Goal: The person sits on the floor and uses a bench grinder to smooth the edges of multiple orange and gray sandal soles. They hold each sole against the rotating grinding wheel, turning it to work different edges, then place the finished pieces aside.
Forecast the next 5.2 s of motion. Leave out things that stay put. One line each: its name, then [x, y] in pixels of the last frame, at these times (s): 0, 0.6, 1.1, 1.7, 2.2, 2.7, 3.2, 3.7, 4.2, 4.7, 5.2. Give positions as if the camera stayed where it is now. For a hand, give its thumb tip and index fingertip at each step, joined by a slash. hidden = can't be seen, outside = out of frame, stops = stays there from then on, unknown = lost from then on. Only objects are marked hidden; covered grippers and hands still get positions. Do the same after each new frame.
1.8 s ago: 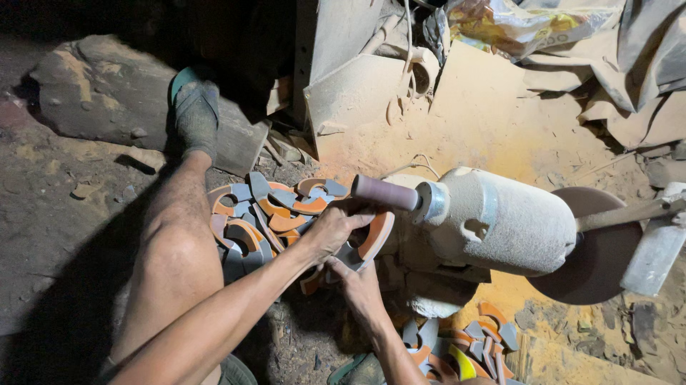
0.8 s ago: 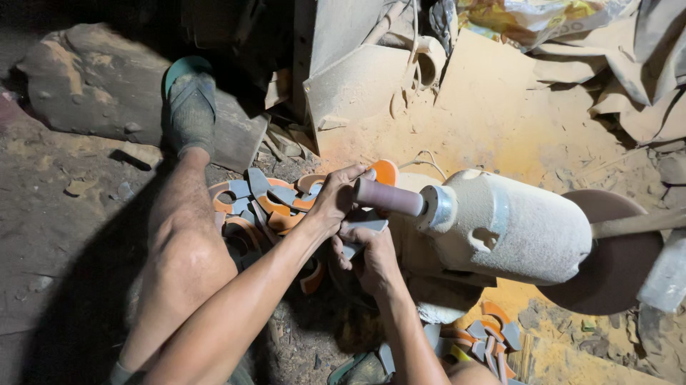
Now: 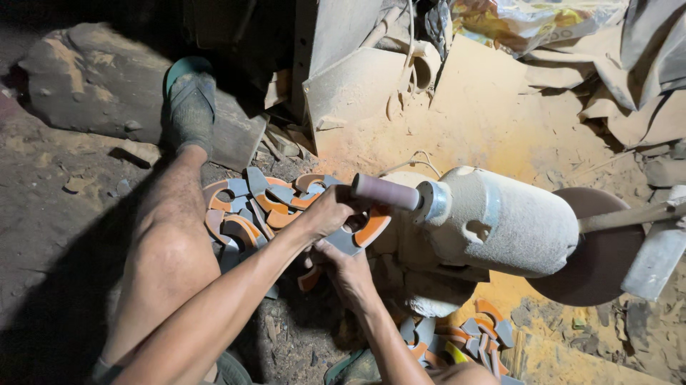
curved orange and gray sole piece: [364, 234] [368, 242] [378, 244] [383, 246] [379, 230] [381, 211] [382, 232] [378, 254] [380, 249] [382, 217] [383, 225]
left hand: [366, 206]/[369, 206] [368, 215]/[373, 228] [364, 216]/[373, 227] [368, 216]/[366, 229] [365, 187]/[379, 183] [374, 157]/[385, 160] [369, 203]/[385, 200] [368, 227]/[389, 222] [374, 215]/[386, 219] [370, 169]/[381, 175] [379, 192]/[389, 190]
right hand: [319, 239]/[320, 233] [338, 265]/[345, 258] [395, 257]/[386, 270] [401, 257]/[394, 278] [390, 234]/[378, 244] [390, 217]/[381, 218] [395, 241]/[381, 255] [390, 266]/[382, 279] [388, 250]/[372, 264] [385, 224]/[373, 231] [388, 233]/[375, 242]

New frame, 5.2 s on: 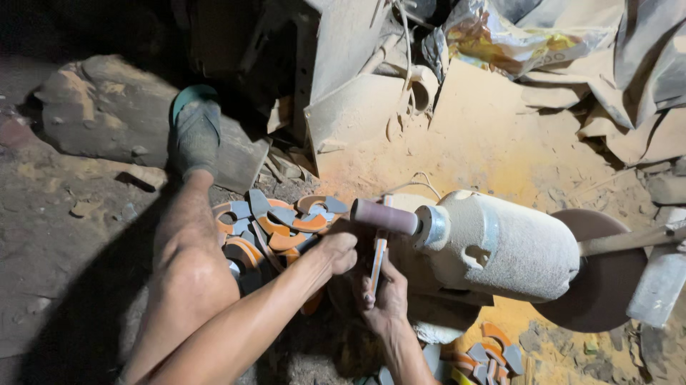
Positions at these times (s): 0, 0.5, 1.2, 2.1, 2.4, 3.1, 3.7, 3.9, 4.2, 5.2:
curved orange and gray sole piece: [381, 246] [378, 272] [369, 283] [368, 271] [368, 272] [346, 248] [379, 226] [385, 216] [392, 211] [382, 232]
left hand: [376, 213]/[385, 211] [374, 254]/[391, 240] [363, 240]/[373, 253] [357, 245]/[365, 249] [360, 244]/[366, 249] [350, 224]/[360, 223] [360, 238]/[371, 226] [368, 232]/[375, 221] [375, 217]/[378, 209] [362, 242]/[374, 243]
right hand: [386, 253]/[374, 263] [388, 283]/[373, 291] [385, 257]/[364, 272] [376, 248]/[365, 254] [379, 245]/[364, 253] [340, 271]/[334, 287] [356, 252]/[357, 262] [363, 249]/[362, 259] [372, 245]/[372, 248] [362, 264]/[364, 269]

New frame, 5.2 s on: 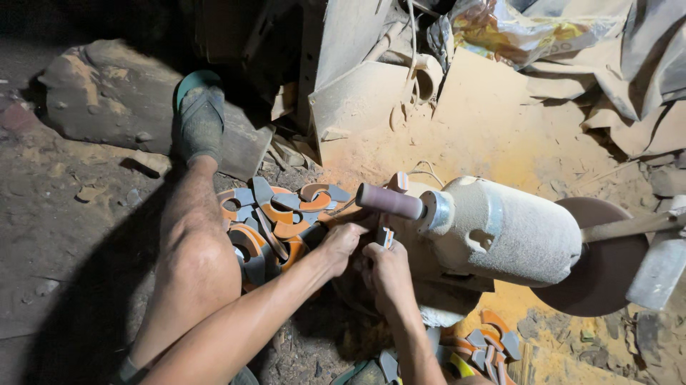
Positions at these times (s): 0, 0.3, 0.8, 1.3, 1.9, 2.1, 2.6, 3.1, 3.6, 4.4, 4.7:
curved orange and gray sole piece: [388, 218] [389, 221] [383, 237] [393, 219] [378, 233] [384, 220] [393, 219] [381, 234] [371, 245] [377, 220] [379, 221]
left hand: [367, 229]/[378, 230] [378, 215]/[387, 204] [373, 230]/[379, 238] [377, 210]/[381, 209] [359, 223]/[349, 236] [367, 219]/[371, 220] [385, 200]/[392, 201] [366, 224]/[349, 238] [360, 233]/[364, 235] [369, 165]/[388, 171] [375, 164]/[390, 165]
right hand: [367, 248]/[370, 253] [375, 245]/[385, 249] [383, 260]/[387, 263] [384, 237]/[390, 240] [385, 252]/[381, 253] [385, 240]/[383, 240] [386, 237]/[385, 234] [392, 253]/[387, 250] [388, 270]/[382, 267] [387, 233]/[374, 233] [390, 234]/[375, 236]

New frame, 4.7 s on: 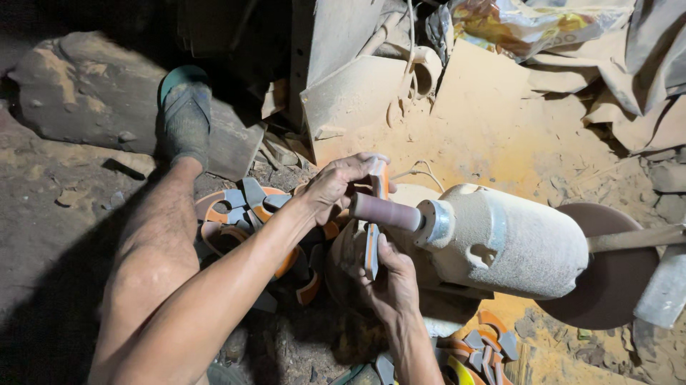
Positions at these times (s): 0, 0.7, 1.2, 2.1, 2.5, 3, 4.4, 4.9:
curved orange and gray sole piece: [375, 224] [381, 237] [382, 242] [381, 228] [381, 233] [382, 244] [367, 265] [349, 242]
left hand: [371, 163]/[387, 164] [376, 180]/[387, 188] [373, 195]/[383, 203] [364, 170]/[379, 172] [371, 180]/[379, 181] [375, 195]/[382, 201] [361, 228]/[375, 229] [357, 209]/[366, 213]
right hand: [386, 238]/[371, 239] [389, 257]/[373, 249] [386, 264]/[372, 255] [391, 241]/[375, 243] [380, 250]/[367, 246] [380, 261]/[367, 252] [379, 242]/[357, 266] [350, 266]/[339, 279]

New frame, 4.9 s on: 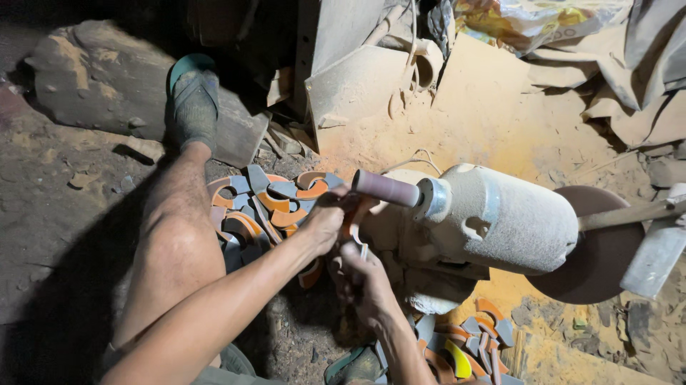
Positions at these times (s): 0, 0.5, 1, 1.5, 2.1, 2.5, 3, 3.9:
curved orange and gray sole piece: [353, 226] [382, 182] [388, 175] [395, 175] [386, 188] [386, 184] [387, 184] [352, 247]
left hand: [360, 194]/[369, 198] [357, 204]/[369, 197] [367, 194]/[377, 176] [369, 199]/[379, 195] [373, 215]/[385, 201] [374, 197]/[385, 189] [370, 209]/[383, 200] [240, 104]/[244, 99]
right hand: [353, 247]/[343, 260] [353, 219]/[356, 226] [360, 216]/[356, 225] [358, 216]/[361, 224] [377, 226]/[382, 235] [379, 222]/[386, 224] [374, 228]/[377, 236] [359, 254]/[354, 250]

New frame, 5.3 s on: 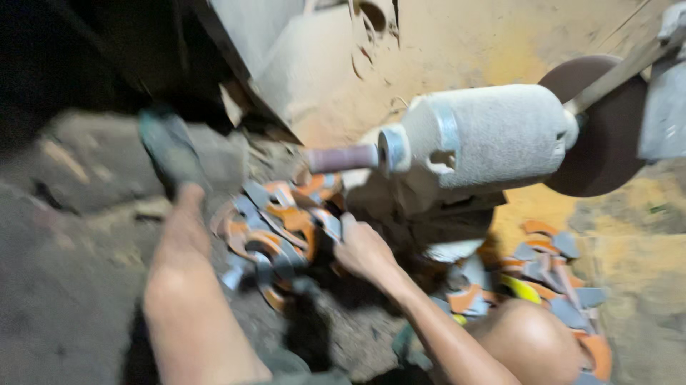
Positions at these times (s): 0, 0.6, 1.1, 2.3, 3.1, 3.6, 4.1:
curved orange and gray sole piece: [323, 217] [325, 213] [296, 225] [323, 218] [350, 235] [346, 209] [348, 193]
left hand: [218, 135]/[222, 131] [211, 142]/[217, 138] [223, 128]/[228, 123] [283, 200]/[290, 203] [339, 234]/[346, 224] [332, 193]/[343, 187] [327, 170]/[342, 170]
right hand: [344, 236]/[348, 232] [349, 248]/[352, 246] [328, 247]/[330, 245] [331, 252]/[337, 261] [339, 246]/[346, 227] [326, 228]/[335, 234] [335, 210]/[345, 224]

